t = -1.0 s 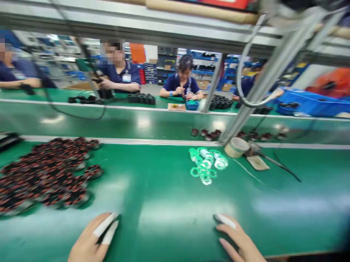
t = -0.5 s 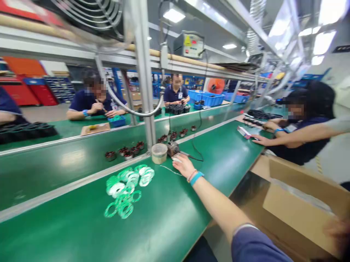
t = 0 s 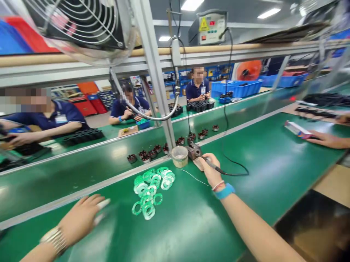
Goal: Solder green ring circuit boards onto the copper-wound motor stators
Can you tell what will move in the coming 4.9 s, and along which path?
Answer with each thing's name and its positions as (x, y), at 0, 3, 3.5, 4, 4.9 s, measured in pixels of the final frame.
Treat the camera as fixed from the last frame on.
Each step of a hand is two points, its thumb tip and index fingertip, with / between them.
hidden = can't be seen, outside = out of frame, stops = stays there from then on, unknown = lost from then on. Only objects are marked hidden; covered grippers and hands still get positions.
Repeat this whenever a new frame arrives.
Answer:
soldering iron: (209, 162) hidden hidden (194, 195) (167, 256)
bunch of copper-wound stators: hidden (149, 158) (136, 163) hidden hidden
left hand: (108, 207)/(111, 204) (141, 160)/(150, 154) (136, 162)/(138, 160) unknown

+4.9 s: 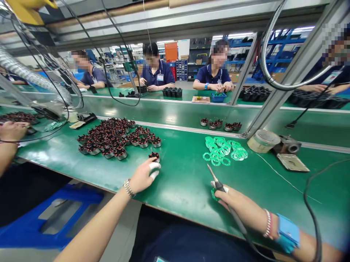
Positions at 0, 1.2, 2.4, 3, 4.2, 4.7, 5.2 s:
soldering iron: (224, 196) (228, 201) (257, 210) (253, 210) (253, 210) (250, 197) (242, 190)
copper-wound motor stator: (154, 158) (180, 185) (197, 195) (199, 195) (198, 195) (207, 195) (203, 192)
green ring circuit board: (214, 194) (216, 196) (216, 193) (216, 193) (216, 193) (228, 194) (221, 186)
left hand: (155, 171)/(160, 168) (184, 192)/(181, 175) (198, 204)/(199, 186) (198, 203)/(200, 187) (197, 203)/(200, 188) (208, 206)/(208, 185) (210, 204)/(204, 183)
right hand: (223, 200)/(214, 196) (219, 202)/(215, 192) (238, 204)/(233, 201) (235, 205)/(231, 202) (238, 207)/(234, 199) (234, 192)/(237, 184) (223, 189)/(229, 176)

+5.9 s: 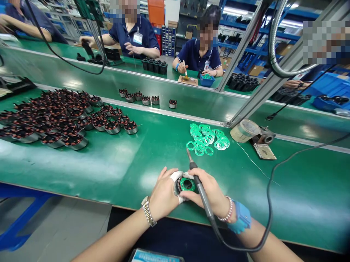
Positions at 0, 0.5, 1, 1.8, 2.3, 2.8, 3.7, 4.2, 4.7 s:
soldering iron: (200, 186) (201, 187) (200, 189) (222, 199) (212, 205) (207, 193) (195, 190) (195, 196) (233, 210)
copper-wound motor stator: (184, 186) (184, 186) (183, 186) (185, 186) (185, 187) (186, 186) (187, 193) (184, 193) (187, 194)
green ring circuit board: (188, 185) (187, 184) (186, 184) (185, 183) (185, 184) (187, 183) (187, 192) (184, 191) (187, 191)
left hand: (183, 193)/(186, 176) (186, 195)/(186, 176) (183, 194)/(186, 177) (179, 201)/(182, 173) (186, 193)/(184, 175) (168, 187)/(175, 179) (184, 190)/(181, 191) (183, 185)/(179, 189) (182, 187)/(179, 188)
right hand: (183, 195)/(188, 177) (184, 197)/(188, 180) (185, 195)/(188, 182) (211, 196)/(212, 192) (202, 199)/(201, 195) (193, 196)/(196, 182) (188, 186)/(181, 186) (189, 190)/(184, 187) (216, 204)/(208, 198)

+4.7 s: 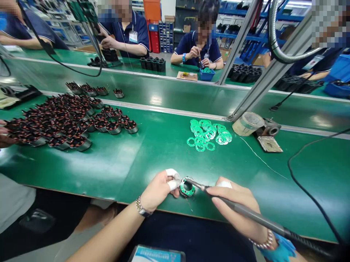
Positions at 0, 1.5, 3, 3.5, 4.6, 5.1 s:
soldering iron: (232, 205) (207, 193) (232, 211) (232, 205) (202, 196) (194, 189)
green ring circuit board: (188, 187) (190, 187) (187, 191) (188, 191) (191, 190) (190, 195)
left hand: (182, 183)/(179, 184) (184, 197)/(184, 201) (182, 187)/(180, 190) (182, 187)/(180, 189) (188, 189)/(186, 192) (189, 191)/(184, 193)
right hand: (216, 198)/(208, 193) (193, 198)/(191, 184) (215, 204)/(205, 200) (217, 201)/(208, 194) (189, 198)/(191, 183) (189, 186)/(181, 182)

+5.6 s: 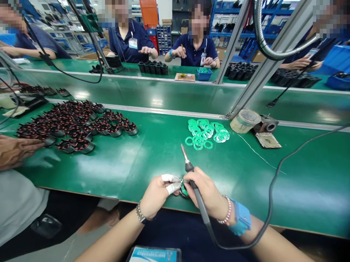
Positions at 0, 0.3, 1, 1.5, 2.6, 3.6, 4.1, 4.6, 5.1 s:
soldering iron: (195, 189) (192, 189) (193, 190) (231, 206) (200, 191) (200, 190) stops
left hand: (183, 184)/(181, 185) (184, 183)/(181, 187) (182, 183)/(180, 187) (182, 183)/(179, 186) (181, 185)/(182, 179) (178, 187)/(180, 186) (176, 193)/(178, 181) (175, 191)/(182, 186) (177, 195)/(184, 185)
right hand: (190, 185)/(184, 182) (186, 184)/(180, 184) (188, 183)/(182, 182) (216, 202)/(208, 190) (187, 199)/(188, 181) (187, 196)/(188, 181) (190, 196)/(190, 178) (190, 199)/(189, 180) (189, 196)/(189, 180)

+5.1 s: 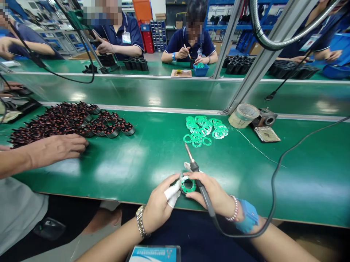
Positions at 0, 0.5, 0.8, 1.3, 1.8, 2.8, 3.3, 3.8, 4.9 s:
soldering iron: (201, 186) (202, 187) (202, 187) (202, 189) (182, 154) (216, 165) (206, 183) (205, 190) (233, 192)
copper-wound motor stator: (188, 186) (187, 185) (187, 185) (186, 185) (173, 155) (170, 136) stops
green ring circuit board: (189, 184) (188, 184) (187, 184) (186, 184) (173, 153) (170, 133) stops
copper-wound motor stator: (129, 130) (129, 130) (129, 130) (129, 130) (129, 130) (163, 178) (163, 178) (177, 189) (179, 182)
green ring circuit board: hidden hidden hidden hidden hidden (207, 162) (192, 181) (193, 179) (197, 179)
left hand: (176, 194)/(183, 183) (175, 187)/(181, 181) (176, 182)/(180, 182) (178, 185)/(181, 186) (145, 155)/(145, 141) (163, 188)/(156, 167) (161, 191)/(161, 169) (178, 202)/(177, 181) (177, 191)/(179, 175)
right hand: (189, 194)/(188, 178) (191, 195)/(189, 179) (191, 195)/(189, 179) (189, 194)/(189, 180) (176, 163)/(175, 152) (209, 167)/(206, 159) (198, 185)/(196, 177) (196, 191)/(194, 187) (216, 189)/(212, 186)

